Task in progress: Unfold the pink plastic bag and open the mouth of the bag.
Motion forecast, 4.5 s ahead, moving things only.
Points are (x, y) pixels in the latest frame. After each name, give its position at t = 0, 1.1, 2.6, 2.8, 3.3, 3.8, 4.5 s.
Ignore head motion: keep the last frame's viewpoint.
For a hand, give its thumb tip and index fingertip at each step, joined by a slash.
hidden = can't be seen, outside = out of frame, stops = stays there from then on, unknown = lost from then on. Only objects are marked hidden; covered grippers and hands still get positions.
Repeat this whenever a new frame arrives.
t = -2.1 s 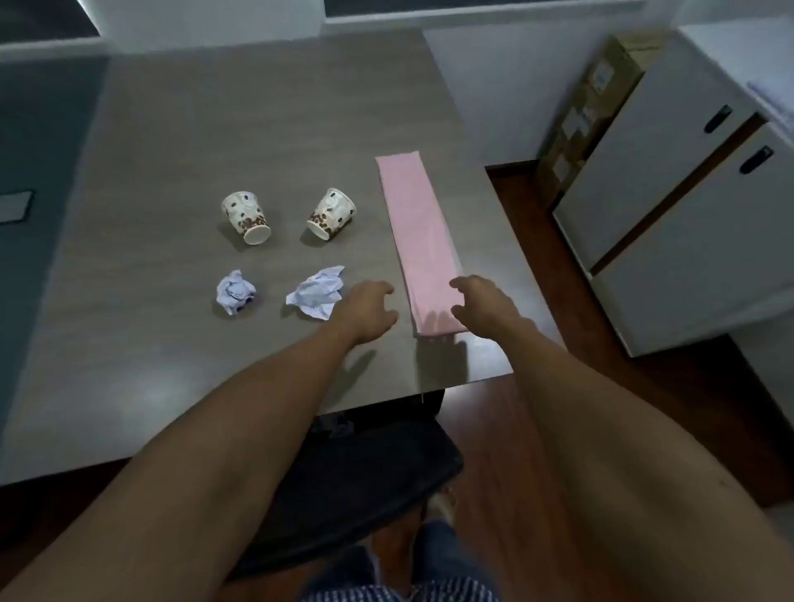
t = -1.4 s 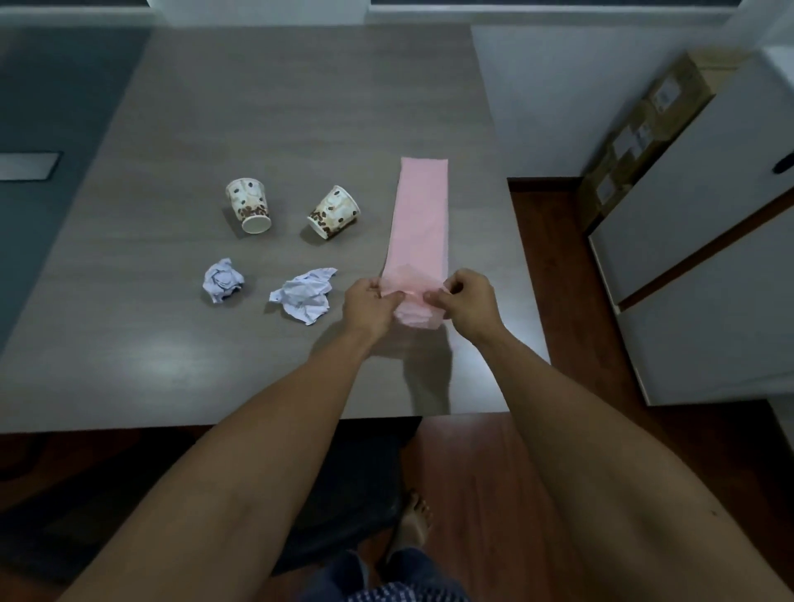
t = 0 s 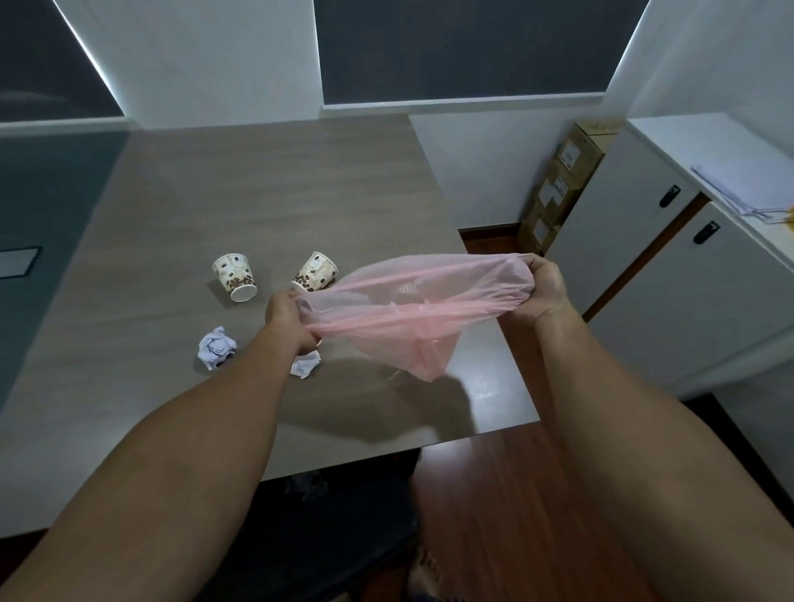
pink plastic bag: (416, 308) (406, 262) (414, 308) (413, 297) (401, 293) (394, 269) (290, 241)
left hand: (302, 291)/(314, 295) (345, 250)/(355, 243) (383, 288)/(377, 301) (358, 269)/(323, 276) (344, 303)/(339, 285) (327, 311)/(338, 271) (203, 291)/(176, 209)
right hand: (503, 269)/(487, 261) (464, 286)/(456, 275) (467, 247)/(455, 257) (499, 264)/(499, 252) (453, 299)/(462, 259) (448, 284)/(448, 262) (367, 249)/(358, 182)

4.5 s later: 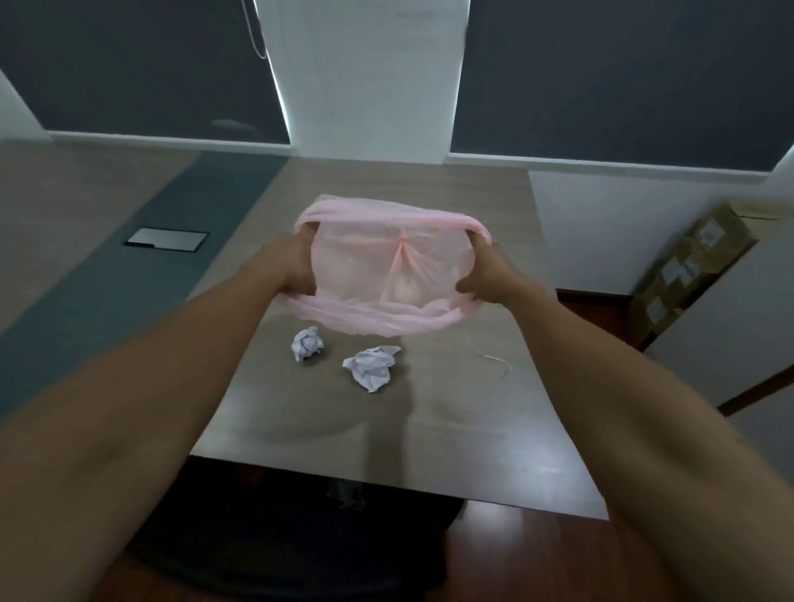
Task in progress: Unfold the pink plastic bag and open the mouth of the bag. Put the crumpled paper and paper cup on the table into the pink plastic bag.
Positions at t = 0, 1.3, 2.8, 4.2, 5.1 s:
pink plastic bag: (391, 267) (213, 301) (226, 295) (257, 285) (269, 284)
crumpled paper ball: (306, 344) (293, 341) (250, 328) (250, 328) (275, 316)
patterned paper cup: (336, 287) (336, 287) (267, 280) (264, 306) (248, 306)
patterned paper cup: (398, 298) (398, 298) (398, 298) (276, 276) (279, 294)
left hand: (313, 294)/(311, 224) (171, 305)/(180, 265) (195, 268)/(193, 250) (237, 248)/(242, 243) (214, 271)/(207, 234)
right hand: (457, 289)/(463, 227) (290, 355)/(298, 337) (264, 303)/(285, 283) (273, 295)/(300, 282) (341, 283)/(336, 289)

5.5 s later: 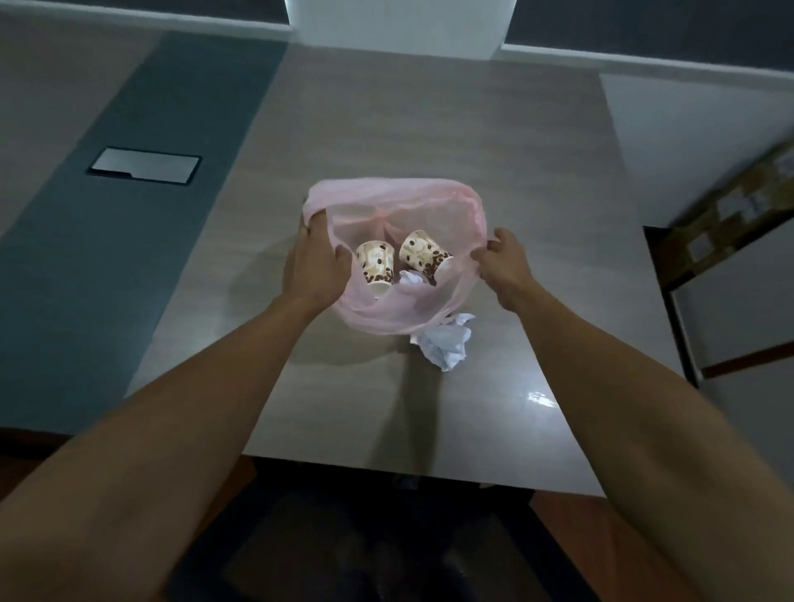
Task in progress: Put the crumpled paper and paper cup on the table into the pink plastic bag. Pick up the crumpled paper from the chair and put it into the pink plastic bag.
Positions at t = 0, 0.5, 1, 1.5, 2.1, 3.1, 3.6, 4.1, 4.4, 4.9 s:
pink plastic bag: (397, 252) (405, 258) (399, 262) (389, 260) (391, 280) (407, 292) (411, 299) (411, 316) stops
loosely crumpled white paper: (443, 341) (442, 351) (400, 264) (393, 266) (391, 292) (401, 313) (417, 315) stops
patterned paper cup: (376, 266) (367, 272) (367, 272) (367, 272) (367, 292) (371, 300) (382, 300) stops
patterned paper cup: (424, 256) (429, 258) (429, 258) (429, 258) (425, 294) (437, 310) (453, 311) stops
black mesh office chair: (378, 540) (378, 540) (378, 540) (378, 540) (378, 540) (378, 540) (378, 540) (378, 540) (378, 540) (421, 535)
left hand: (340, 245)/(319, 201) (349, 249)/(324, 203) (343, 260)/(327, 217) (322, 261)/(327, 218) (287, 263)/(312, 256) (327, 332)/(325, 233) (343, 351)/(332, 260) (379, 462)/(327, 404) (358, 594)/(299, 547) outside
right hand: (477, 253)/(491, 239) (449, 354)/(453, 340) (407, 268)/(420, 269) (442, 232)/(448, 209) (460, 226)/(463, 230) (461, 307)/(491, 263) (478, 347)/(484, 275) (530, 411)/(522, 366) (592, 509)/(545, 461) (575, 601)/(556, 586)

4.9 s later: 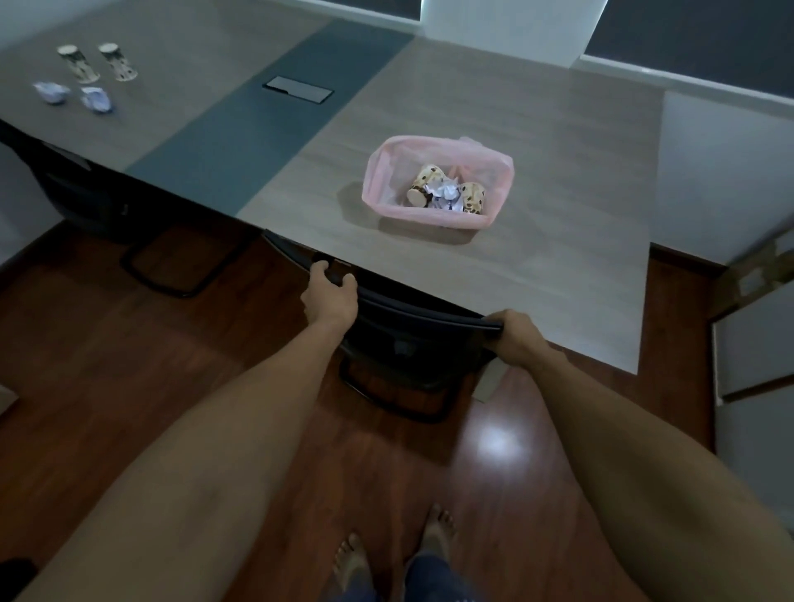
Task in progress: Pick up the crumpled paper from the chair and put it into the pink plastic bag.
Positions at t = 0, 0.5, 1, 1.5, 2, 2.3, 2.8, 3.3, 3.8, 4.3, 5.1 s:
black mesh office chair: (403, 335) (355, 344) (301, 330) (259, 326) (264, 320) stops
crumpled paper ball: hidden hidden hidden hidden (292, 354) (292, 354) (289, 355) (302, 325) (342, 216) (404, 178) (394, 194)
crumpled paper ball: hidden hidden (301, 340) (301, 340) (301, 340) (301, 340) (309, 344) (336, 316) (398, 229) (459, 176) (462, 176)
left hand: (347, 274)/(327, 264) (277, 275)/(276, 271) (193, 290)/(179, 280) (134, 302)/(128, 286) (249, 317)/(241, 301) (288, 348)/(279, 343) (306, 359)/(286, 337) (306, 332)/(291, 317) (347, 219)/(332, 209) (408, 180)/(396, 159) (360, 177)/(357, 165)
right hand: (486, 337)/(478, 332) (425, 366)/(419, 361) (287, 388)/(299, 378) (226, 387)/(217, 386) (331, 328)/(326, 326) (337, 329)/(331, 327) (324, 355)/(302, 330) (338, 327)/(338, 302) (390, 249)/(407, 226) (449, 187)/(467, 177) (456, 175)/(474, 178)

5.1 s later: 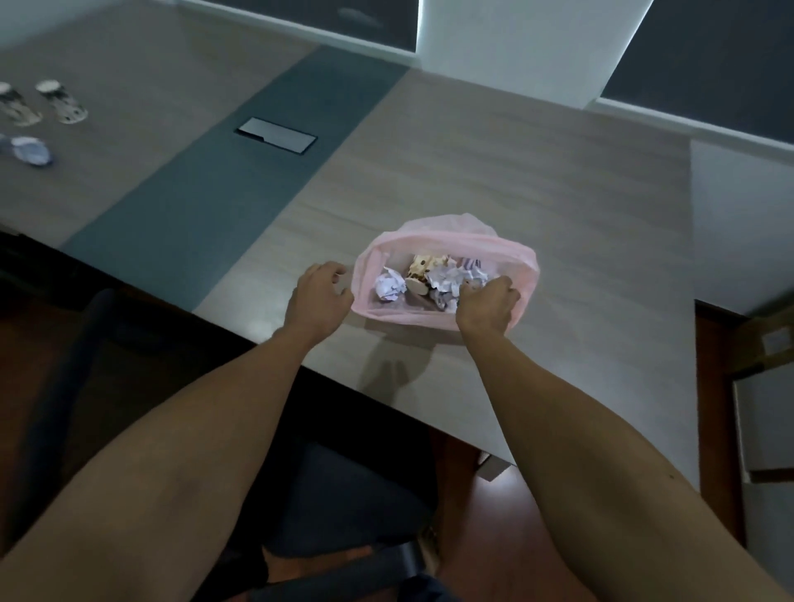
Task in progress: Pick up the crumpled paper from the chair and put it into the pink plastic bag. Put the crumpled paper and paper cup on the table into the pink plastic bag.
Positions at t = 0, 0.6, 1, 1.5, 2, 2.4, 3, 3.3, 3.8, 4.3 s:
black mesh office chair: (273, 478) (219, 507) (211, 475) (214, 459) (273, 480) (334, 465) (378, 448) (373, 450) stops
left hand: (346, 293)/(342, 273) (102, 383)/(105, 345) (61, 421)/(46, 368) (64, 400)/(63, 358) (132, 442)/(126, 405) (236, 458)/(222, 438) (302, 427)/(286, 436) (271, 440)/(268, 433) (314, 349)/(321, 334) (388, 284)/(383, 252)
right hand: (468, 285)/(491, 286) (233, 423)/(258, 406) outside/(99, 492) outside/(80, 511) outside/(171, 556) outside/(361, 581) (499, 570)/(487, 553) (459, 546)/(468, 507) (466, 387)/(483, 372) (498, 297)/(505, 284)

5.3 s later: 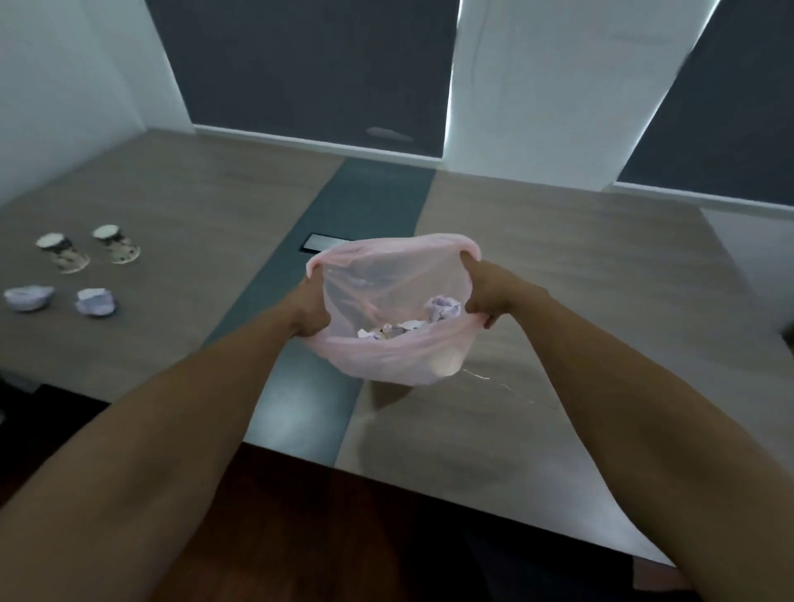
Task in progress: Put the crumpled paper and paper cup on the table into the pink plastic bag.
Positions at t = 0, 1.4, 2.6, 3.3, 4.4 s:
pink plastic bag: (395, 308) (149, 202) (144, 230) (156, 228) (153, 231)
loosely crumpled white paper: (409, 328) (137, 205) (89, 220) stops
patterned paper cup: (387, 331) (144, 214) (146, 223) (146, 223) hidden
patterned paper cup: hidden (187, 218) (192, 243) stops
crumpled paper ball: (368, 335) (130, 229) (113, 238) (113, 238) hidden
crumpled paper ball: (443, 309) (194, 202) (211, 222) stops
crumpled paper ball: (96, 302) (96, 302) (101, 254) (171, 227) hidden
patterned paper cup: (117, 245) (117, 245) (117, 245) hidden (167, 223)
left hand: (321, 311)/(319, 254) (105, 219)/(85, 175) (97, 262)/(87, 245) (79, 216)/(83, 211) (147, 234)/(139, 222)
right hand: (470, 311)/(463, 245) (196, 212)/(195, 166) (181, 244)/(192, 196) (196, 236)/(202, 190) (183, 226)/(197, 189)

